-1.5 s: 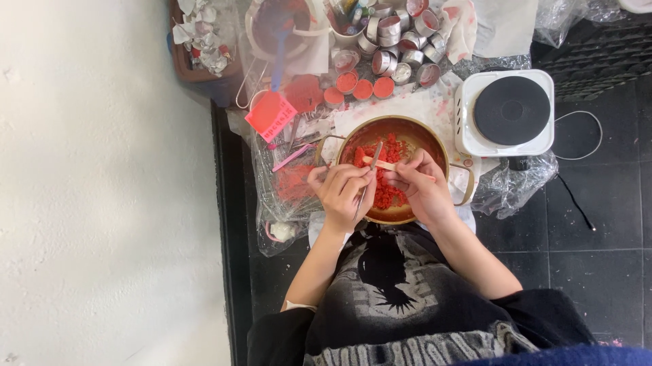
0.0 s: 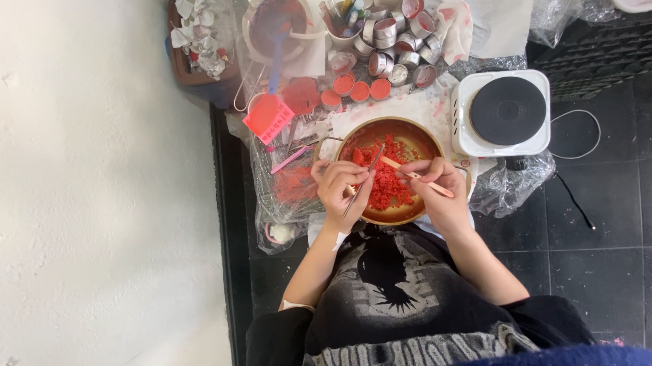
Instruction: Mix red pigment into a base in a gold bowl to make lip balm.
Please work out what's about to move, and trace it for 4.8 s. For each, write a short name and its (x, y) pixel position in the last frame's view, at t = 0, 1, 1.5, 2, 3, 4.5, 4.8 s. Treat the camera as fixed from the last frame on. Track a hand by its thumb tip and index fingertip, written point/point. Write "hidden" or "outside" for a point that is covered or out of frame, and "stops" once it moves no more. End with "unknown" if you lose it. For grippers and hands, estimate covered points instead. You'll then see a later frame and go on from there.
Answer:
gold two-handled bowl: (389, 170) (389, 170) (389, 170) (389, 170) (389, 170) (390, 164) (474, 114)
wooden stir stick: (416, 176) (425, 163) (419, 156) (412, 159) (320, 128) (345, 126) (345, 126)
thin metal spatula: (365, 179) (376, 187) (374, 189) (292, 193) hidden hidden hidden
left hand: (373, 172)/(365, 180) (380, 187)/(380, 186) (372, 195)/(379, 192) (326, 172)/(322, 171) (310, 168)/(308, 157) (311, 149)/(308, 141) (375, 105)/(372, 92)
right hand: (415, 180)/(426, 181) (415, 174)/(414, 164) (400, 169)/(397, 158) (403, 173)/(400, 152) (348, 143)/(336, 107) (465, 183)/(461, 185) (582, 123)/(570, 114)

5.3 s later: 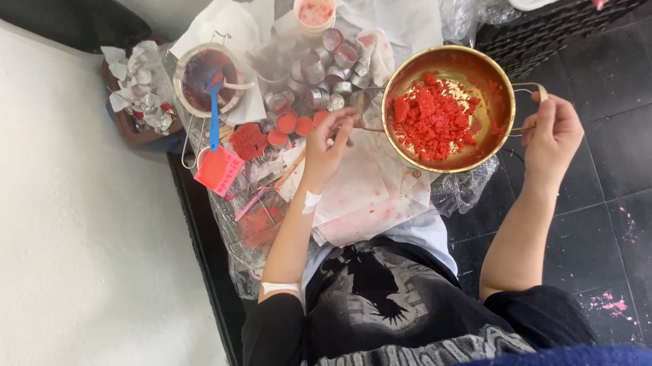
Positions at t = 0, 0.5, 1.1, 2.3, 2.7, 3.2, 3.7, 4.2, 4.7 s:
left hand: (352, 125)/(354, 112) (371, 195)/(349, 159) (370, 194)/(347, 159) (379, 141)/(378, 128) (385, 135)/(383, 128) (386, 137)/(384, 133) (371, 164)/(372, 147) (368, 213)/(368, 207) (388, 139)/(391, 127)
right hand: (549, 99)/(533, 101) (452, 168)/(475, 159) (474, 158)/(454, 173) (401, 178)/(403, 172) (401, 175)/(406, 168) (402, 174)/(408, 173) (398, 182)/(393, 170) (399, 184)/(398, 178) (399, 212)/(405, 196)

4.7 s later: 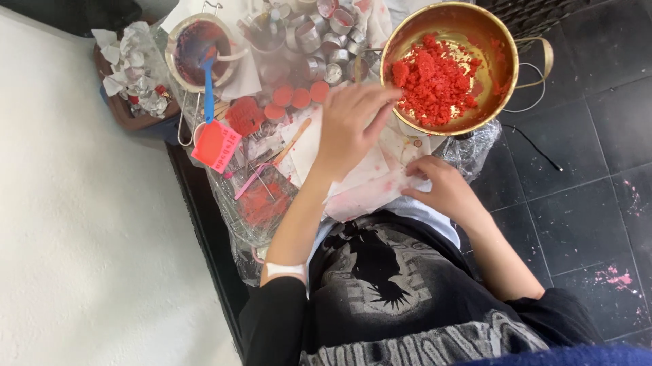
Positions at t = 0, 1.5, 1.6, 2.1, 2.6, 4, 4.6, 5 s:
stained white paper towel: (339, 151) (339, 151) (339, 151) (339, 151) (339, 151) (328, 138) (323, 159) (319, 168)
left hand: (394, 108)/(397, 94) (413, 116)/(437, 87) (404, 134)/(406, 112) (307, 197)/(296, 190) (288, 177)/(277, 168) (275, 170)/(271, 172) (342, 188)/(317, 159) (300, 197)/(285, 180)
right hand: (404, 189)/(410, 173) (404, 180)/(405, 173) (382, 181)/(382, 173) (295, 154)/(295, 149) (417, 100)/(415, 93) (357, 165)/(358, 156) (340, 192)/(331, 158) (332, 179)/(323, 147)

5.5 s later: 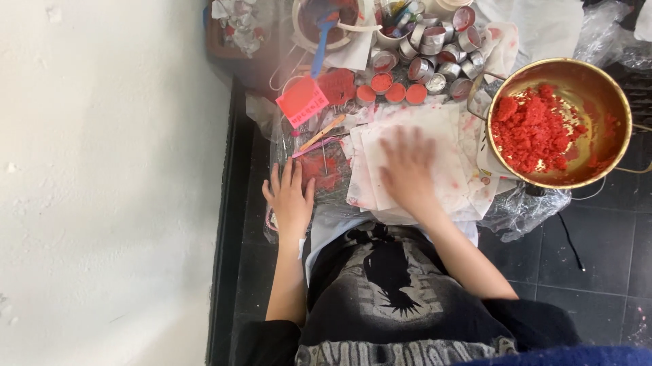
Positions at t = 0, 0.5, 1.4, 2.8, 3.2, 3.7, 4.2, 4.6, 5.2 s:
left hand: (314, 182)/(298, 163) (312, 171)/(303, 154) (289, 156)/(284, 152) (334, 178)/(323, 157) (333, 175)/(324, 157) (330, 172)/(323, 158) (330, 173)/(326, 159) stops
right hand: (382, 170)/(381, 141) (346, 159)/(336, 154) (344, 175)/(339, 162) (362, 162)/(355, 160) (365, 156)/(361, 154) (359, 159)/(352, 158) (359, 157)/(351, 154) (362, 157)/(352, 154) (362, 157)/(345, 154)

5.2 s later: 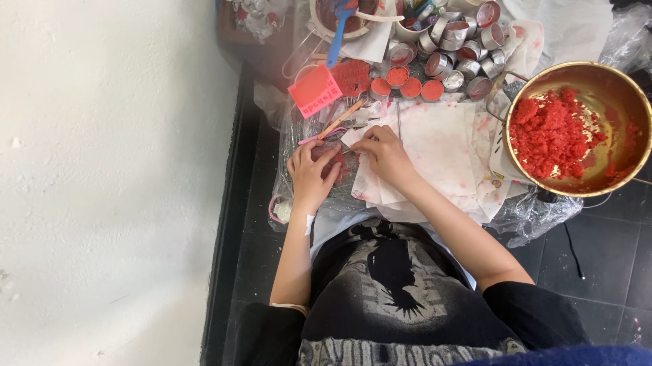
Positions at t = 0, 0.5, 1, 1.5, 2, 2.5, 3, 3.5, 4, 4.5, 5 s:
small thin pick: (346, 150) (348, 150) (348, 150) (347, 152) (346, 153) (349, 151) (345, 153) (343, 154) (331, 161) stops
left hand: (339, 166)/(339, 149) (340, 166)/(338, 148) (340, 167)/(339, 148) (341, 166)/(338, 148) (339, 166)/(335, 153) (339, 169)/(334, 153) (337, 164)/(331, 155) (314, 175)/(308, 165) (322, 173)/(313, 156) (323, 169)/(313, 157) (322, 167)/(319, 156)
right hand: (370, 152)/(353, 148) (372, 150)/(358, 146) (370, 151)/(355, 148) (364, 150)/(356, 147) (367, 151)/(355, 148) (374, 152)/(359, 146) (363, 151)/(353, 149) (364, 156)/(352, 154) (351, 171)/(339, 162) (345, 159)/(338, 156) (348, 161)/(338, 156)

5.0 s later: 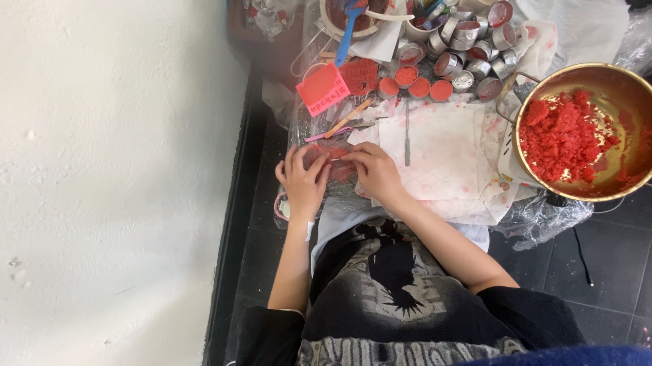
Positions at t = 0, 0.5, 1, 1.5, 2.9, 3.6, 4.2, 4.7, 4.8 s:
small thin pick: (337, 159) (341, 160) (343, 153) (339, 155) (334, 156) (335, 159) (341, 158) (353, 155) (351, 157)
right hand: (355, 161)/(345, 156) (361, 163)/(350, 157) (363, 156)/(353, 150) (357, 159)/(346, 153) (353, 159)/(342, 153) (351, 161)/(342, 158) (359, 160)/(351, 155) (368, 161)/(360, 155) (367, 161)/(360, 155)

